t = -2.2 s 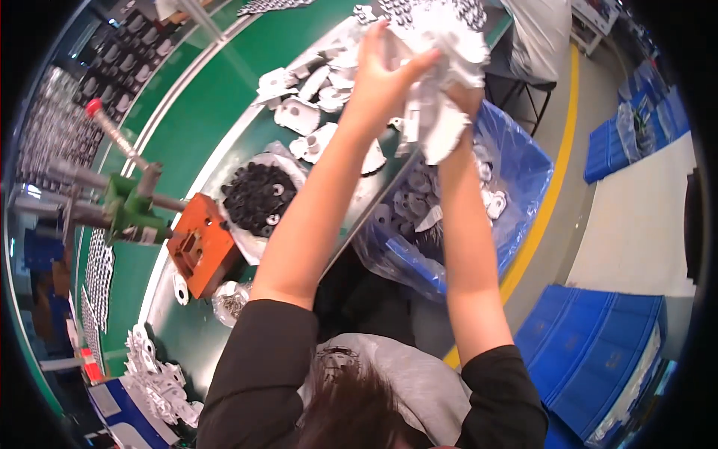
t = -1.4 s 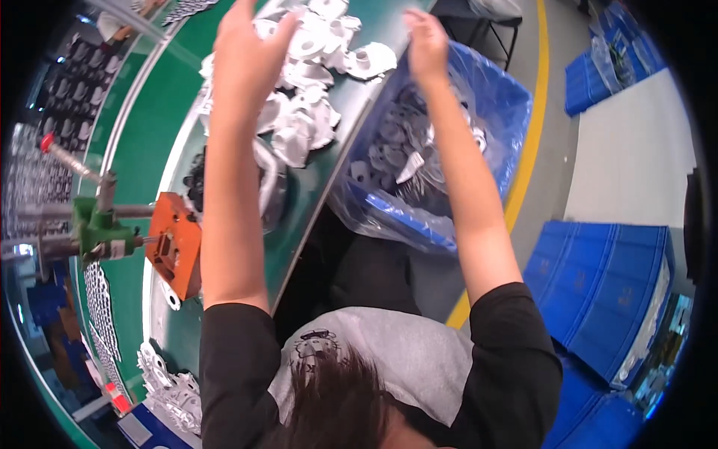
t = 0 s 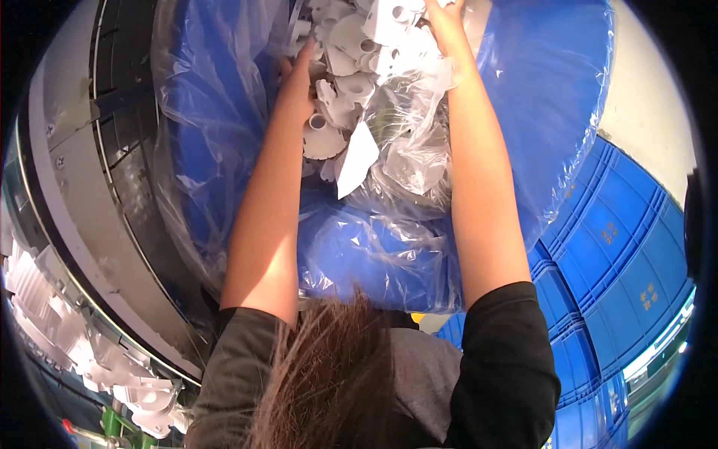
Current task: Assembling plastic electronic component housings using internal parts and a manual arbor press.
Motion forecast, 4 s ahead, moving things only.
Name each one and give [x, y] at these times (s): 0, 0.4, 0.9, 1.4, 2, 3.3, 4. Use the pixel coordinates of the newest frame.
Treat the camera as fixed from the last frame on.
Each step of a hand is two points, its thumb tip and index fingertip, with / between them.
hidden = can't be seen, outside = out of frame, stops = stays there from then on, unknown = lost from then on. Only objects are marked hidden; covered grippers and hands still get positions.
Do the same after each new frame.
bunch of white plastic housings: [370, 51] [367, 29] outside hidden [34, 338] hidden hidden
white plastic housing with tube socket: hidden hidden hidden hidden hidden [238, 442] [179, 411]
left hand: [313, 48]/[306, 49] [312, 6]/[339, 14] [415, 15]/outside unknown
right hand: outside outside [428, 6]/outside unknown

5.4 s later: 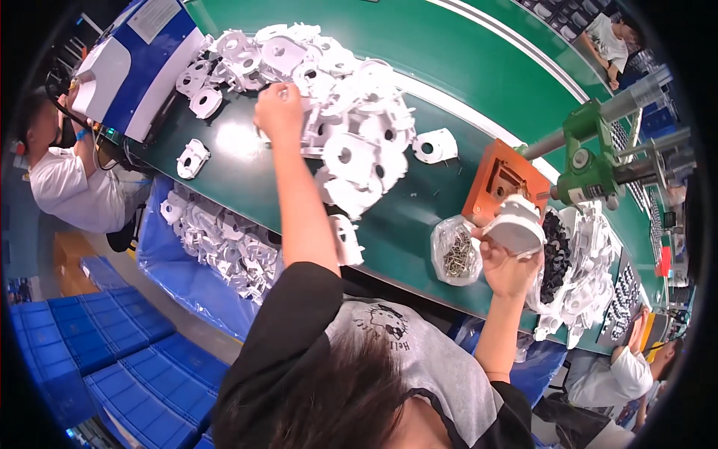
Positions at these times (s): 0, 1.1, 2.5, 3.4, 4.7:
pile of white plastic covers: [337, 112] [338, 121] [365, 134] stops
white plastic housing with tube socket: [516, 224] [418, 224] [497, 239] [497, 263] [513, 190]
white plastic cover plate: hidden hidden [421, 100] [485, 257] hidden
left hand: [290, 84]/[285, 86] [321, 58]/[316, 38] [417, 100]/[405, 81] [490, 247]/[491, 229] [496, 219]/[504, 183]
right hand: [549, 239]/[500, 205] [409, 242]/[404, 212] [488, 256]/[504, 220] [512, 282]/[526, 259] [561, 256]/[561, 250]

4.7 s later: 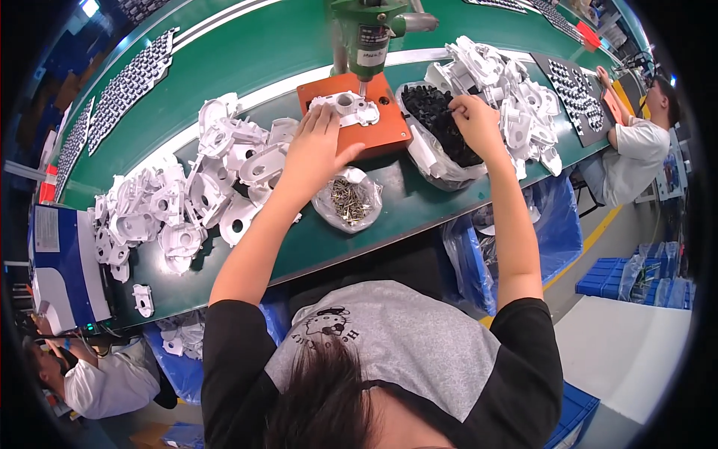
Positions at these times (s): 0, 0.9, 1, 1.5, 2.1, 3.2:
left hand: [354, 143]/[332, 112] [360, 156]/[335, 112] stops
right hand: [455, 112]/[451, 107] [376, 105]/[373, 99] [376, 107]/[373, 101] [371, 116]/[373, 108] [371, 160]/[370, 158] [374, 94]/[371, 90]

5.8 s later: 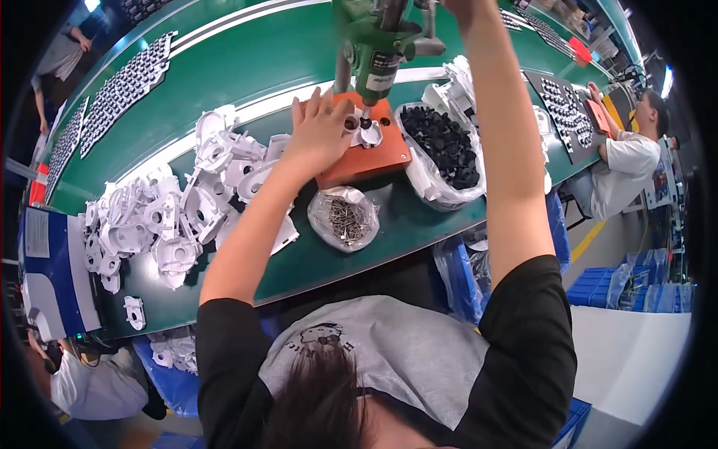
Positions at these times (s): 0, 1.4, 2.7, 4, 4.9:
white plastic housing with tube socket: [355, 126] hidden [303, 27] [303, 27] hidden
white plastic housing with tube socket: hidden [423, 205] [375, 203] [357, 124] [349, 129]
left hand: [351, 129]/[348, 101] [333, 189]/[338, 187] [346, 184]/[365, 184] [338, 141]/[338, 131] [356, 174]/[348, 146]
right hand: outside [446, 207]/[438, 181] [390, 205]/[370, 186] [464, 151]/[466, 143] [376, 118]/[380, 97]

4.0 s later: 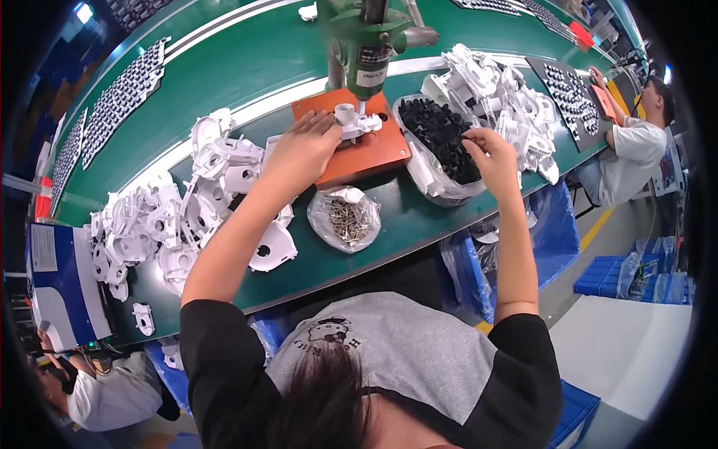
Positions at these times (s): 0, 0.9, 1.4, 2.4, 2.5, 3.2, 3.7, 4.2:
left hand: [333, 140]/[331, 130] [354, 173]/[343, 144] stops
right hand: [465, 143]/[467, 134] [371, 113]/[374, 91] [349, 224]/[349, 217] [393, 107]/[381, 107] [392, 105]/[379, 108] [405, 131]/[387, 117] [373, 111]/[374, 105] [369, 114]/[372, 109]

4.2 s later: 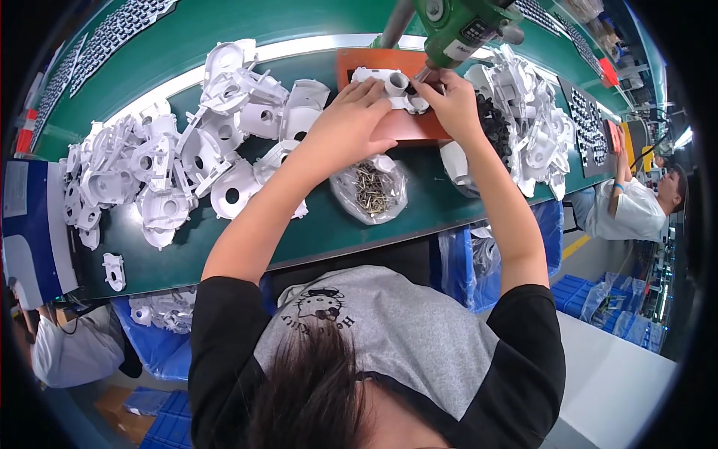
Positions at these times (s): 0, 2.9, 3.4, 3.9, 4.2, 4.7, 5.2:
white plastic housing with tube socket: [392, 89] [384, 88] [382, 85] [381, 85] [317, 79] [301, 0] outside
small black plastic insert: [411, 89] [408, 87] [408, 87] [371, 76] [344, 70] hidden hidden
press lever with red knob: hidden hidden [533, 122] [521, 43] [508, 4] stops
left hand: [389, 138]/[386, 103] [382, 143]/[394, 102] [389, 139]/[398, 97] [396, 88]/[408, 48] [337, 96]/[340, 60] [308, 16]/outside [223, 54]/[215, 56]

